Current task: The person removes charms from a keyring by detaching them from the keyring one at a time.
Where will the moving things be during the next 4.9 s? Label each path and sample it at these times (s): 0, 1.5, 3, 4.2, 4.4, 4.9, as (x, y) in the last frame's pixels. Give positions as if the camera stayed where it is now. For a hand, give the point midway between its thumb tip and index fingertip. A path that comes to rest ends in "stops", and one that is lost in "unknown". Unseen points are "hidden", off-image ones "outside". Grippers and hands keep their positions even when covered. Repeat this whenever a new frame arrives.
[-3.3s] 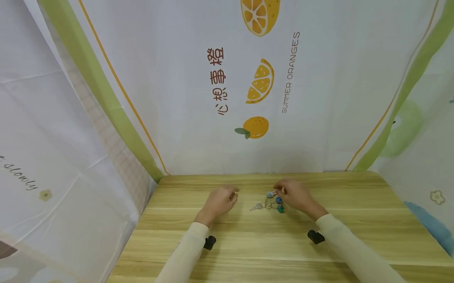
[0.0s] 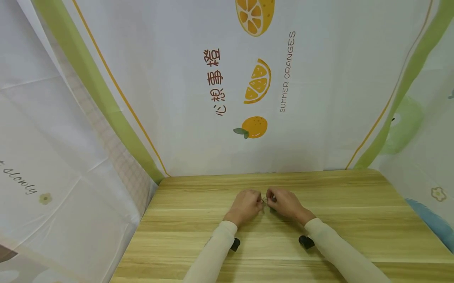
right hand: (265, 201) (259, 195) (256, 198) stops

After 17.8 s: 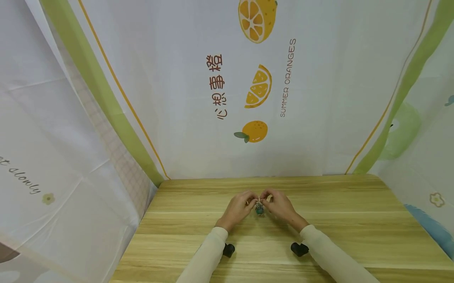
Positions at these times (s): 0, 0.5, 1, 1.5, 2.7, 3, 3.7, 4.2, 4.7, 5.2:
keyring with key and blue charms: (259, 206) (259, 207) (259, 208) (258, 209) (257, 208) (255, 208) (248, 205) (246, 205) (243, 204) (241, 203)
green charm: (260, 211) (259, 211) (261, 211) (262, 202) (264, 203) (268, 206) (270, 199) (274, 198) (279, 194) (285, 194)
left hand: (255, 201) (255, 201) (255, 202) (252, 202) (250, 201) (249, 199) (245, 195) (243, 194) (240, 193) (238, 192)
right hand: (258, 201) (257, 200) (258, 202) (262, 197) (263, 195) (264, 195) (269, 192) (273, 189) (279, 187) (285, 185)

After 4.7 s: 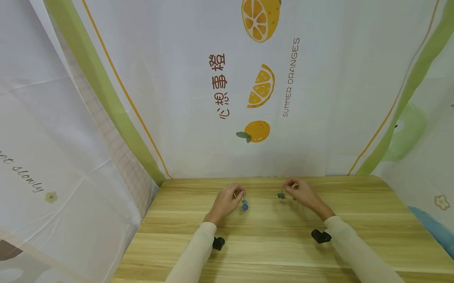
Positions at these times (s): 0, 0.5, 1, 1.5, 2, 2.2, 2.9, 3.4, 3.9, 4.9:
green charm: (281, 195) (287, 194) (293, 192) (298, 192) (304, 196) (307, 196) (311, 195) stops
right hand: (281, 187) (287, 185) (293, 183) (298, 184) (305, 186) (307, 186) (317, 188) (324, 192) (324, 195) (311, 188)

